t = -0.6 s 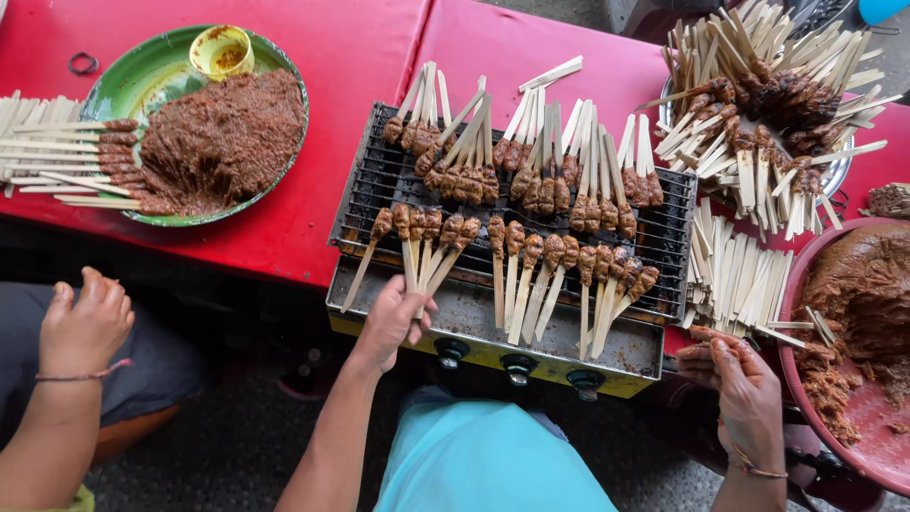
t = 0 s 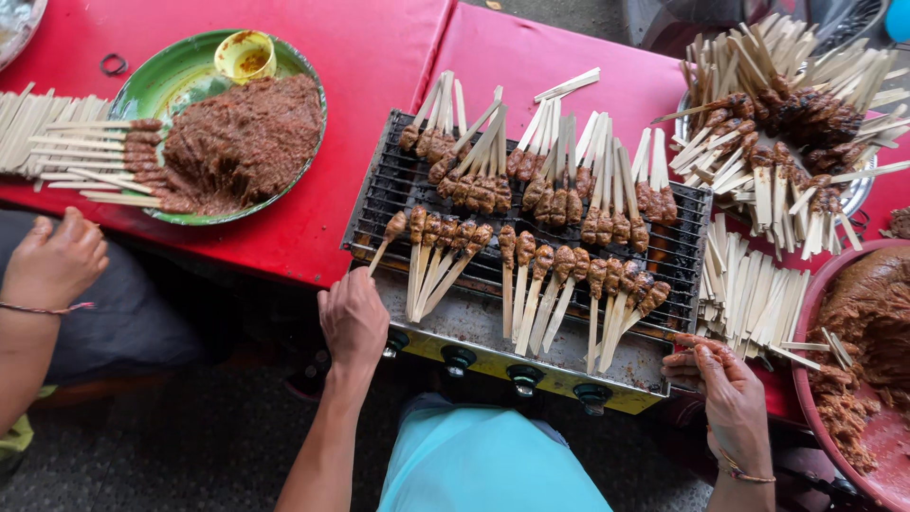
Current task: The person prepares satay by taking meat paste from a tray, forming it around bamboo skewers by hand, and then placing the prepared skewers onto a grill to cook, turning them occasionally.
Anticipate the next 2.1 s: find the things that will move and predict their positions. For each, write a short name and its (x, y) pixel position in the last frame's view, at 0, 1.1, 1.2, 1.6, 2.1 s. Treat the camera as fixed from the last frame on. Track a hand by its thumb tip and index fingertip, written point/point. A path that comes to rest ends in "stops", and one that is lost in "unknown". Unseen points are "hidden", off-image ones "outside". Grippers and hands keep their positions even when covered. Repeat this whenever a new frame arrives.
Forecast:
bunch of grilled satay skewers: (439, 260) (430, 247) (430, 248) (423, 245) (406, 244)
left hand: (370, 288)/(376, 291) (438, 307)/(440, 304) (441, 310)/(442, 309) (424, 302)/(425, 302) (420, 302)/(419, 296)
right hand: (702, 352)/(680, 343) (704, 354)/(681, 345) (703, 356)/(681, 346) (707, 366)/(685, 356) (664, 373)/(639, 366)

